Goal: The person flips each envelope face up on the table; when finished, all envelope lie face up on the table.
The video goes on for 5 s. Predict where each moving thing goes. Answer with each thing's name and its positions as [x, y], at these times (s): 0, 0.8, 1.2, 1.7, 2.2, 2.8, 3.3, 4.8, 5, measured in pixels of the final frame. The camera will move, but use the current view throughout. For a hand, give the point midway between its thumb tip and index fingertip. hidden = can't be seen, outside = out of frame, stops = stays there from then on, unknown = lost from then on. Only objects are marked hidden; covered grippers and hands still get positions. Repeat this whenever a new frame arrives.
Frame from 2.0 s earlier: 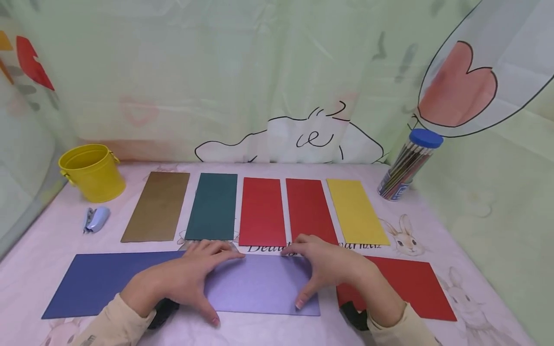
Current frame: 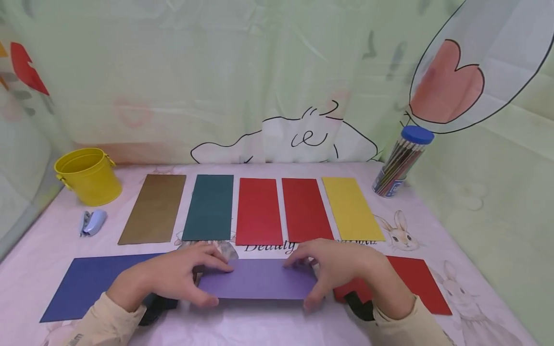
lavender envelope: [258, 279] [259, 261] [262, 266] [262, 272] [262, 276] stops
dark blue envelope: [116, 285] [116, 285] [116, 285] [116, 285] [116, 285] [116, 285] [116, 285] [125, 277] [126, 279]
left hand: [239, 285] [236, 250] [237, 264] [238, 271] [239, 276] [220, 266] [119, 276] [99, 249] [104, 260]
right hand: [306, 284] [307, 246] [307, 253] [307, 263] [307, 268] [285, 273] [201, 281] [195, 253] [196, 261]

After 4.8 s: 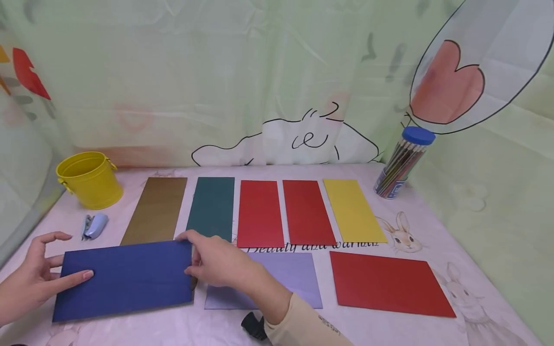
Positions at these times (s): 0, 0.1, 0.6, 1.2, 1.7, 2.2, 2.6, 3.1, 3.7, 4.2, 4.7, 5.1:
dark blue envelope: [126, 281] [128, 283] [133, 286] [136, 288] stops
red envelope: [390, 283] [390, 283] [390, 283] [390, 283] [390, 283] [390, 283] [390, 283] [394, 290] [392, 294] [388, 277] [383, 282] [385, 287]
left hand: [100, 252] [106, 263] [119, 283] [139, 284] [260, 249] [352, 280] [359, 291] [358, 299] [356, 301] [359, 263] [355, 278] [353, 282]
right hand: [196, 255] [197, 264] [201, 279] [206, 282] [306, 268] [415, 283] [426, 293] [427, 293] [434, 301] [441, 261] [428, 267] [431, 275]

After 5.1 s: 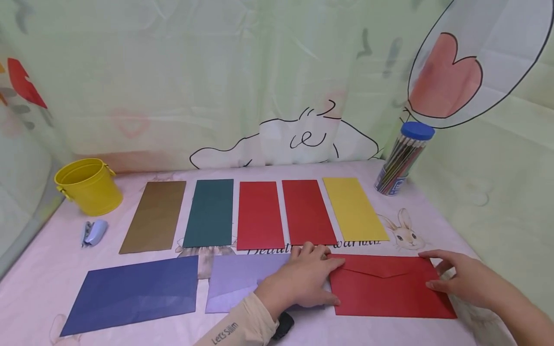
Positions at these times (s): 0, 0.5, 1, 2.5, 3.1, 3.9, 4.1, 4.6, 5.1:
golden brown envelope: [154, 215] [154, 215] [154, 215] [158, 218] [160, 214] [142, 192] [140, 198] [157, 213] [158, 216]
left hand: [355, 282] [354, 286] [354, 259] [161, 230] [169, 234] [153, 209] [145, 206] [156, 230] [173, 238]
right hand: [435, 272] [434, 276] [406, 261] [182, 220] [187, 219] [189, 206] [182, 212] [186, 224] [185, 224]

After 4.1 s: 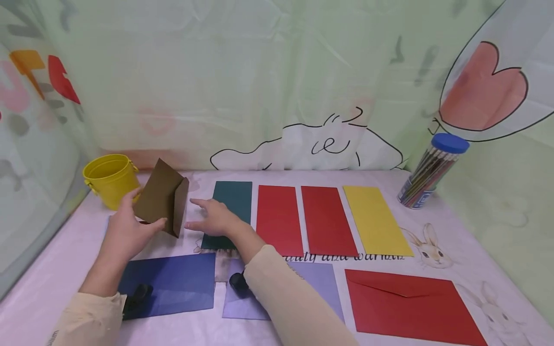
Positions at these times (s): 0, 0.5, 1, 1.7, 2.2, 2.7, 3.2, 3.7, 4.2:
golden brown envelope: [163, 197] [177, 213] stops
dark green envelope: [229, 212] [229, 212] [229, 212] [229, 212] [229, 212] [230, 216] [232, 217] [232, 207] [229, 194]
left hand: [166, 204] [175, 229] [191, 238] [229, 280] [239, 232] [243, 237] [243, 240] [245, 234] [235, 201]
right hand: [201, 212] [204, 224] [203, 224] [251, 218] [257, 224] [262, 229] [262, 231] [265, 223] [260, 220]

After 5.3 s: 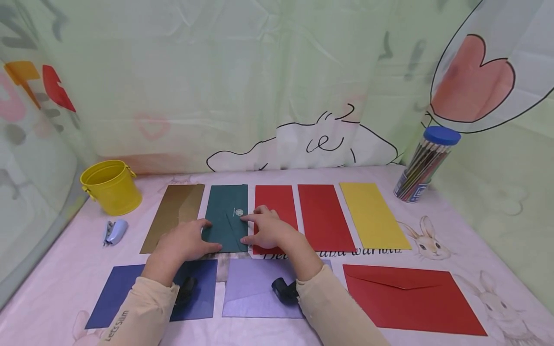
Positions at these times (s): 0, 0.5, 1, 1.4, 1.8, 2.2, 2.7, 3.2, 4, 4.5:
red envelope: [276, 217] [276, 217] [276, 217] [276, 217] [276, 217] [276, 217] [276, 219] [276, 218] [273, 182] [267, 199]
left hand: [229, 236] [228, 236] [238, 232] [266, 237] [274, 242] [278, 237] [282, 241] [282, 243] [279, 208] [275, 206]
right hand: [255, 231] [255, 231] [258, 227] [289, 215] [299, 218] [301, 222] [303, 220] [303, 219] [302, 200] [292, 206]

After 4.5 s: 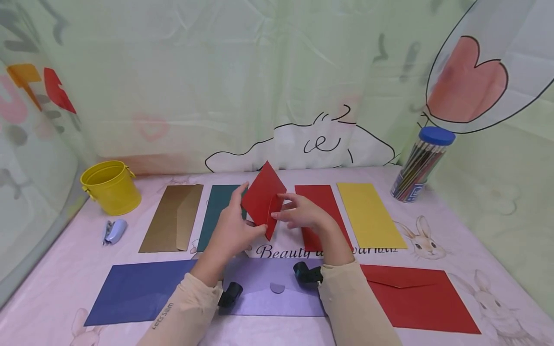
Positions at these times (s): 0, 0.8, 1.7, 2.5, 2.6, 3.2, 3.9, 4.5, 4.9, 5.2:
red envelope: [264, 199] [273, 216] stops
red envelope: [321, 217] [321, 217] [321, 217] [321, 217] [321, 217] [321, 217] [321, 215] [316, 201] [316, 212] [316, 216]
left hand: [271, 206] [274, 236] [274, 242] [312, 239] [320, 236] [335, 241] [334, 247] [333, 221] [327, 232] [325, 237]
right hand: [289, 206] [297, 214] [294, 217] [331, 221] [336, 221] [347, 226] [352, 225] [336, 212] [336, 221] [338, 225]

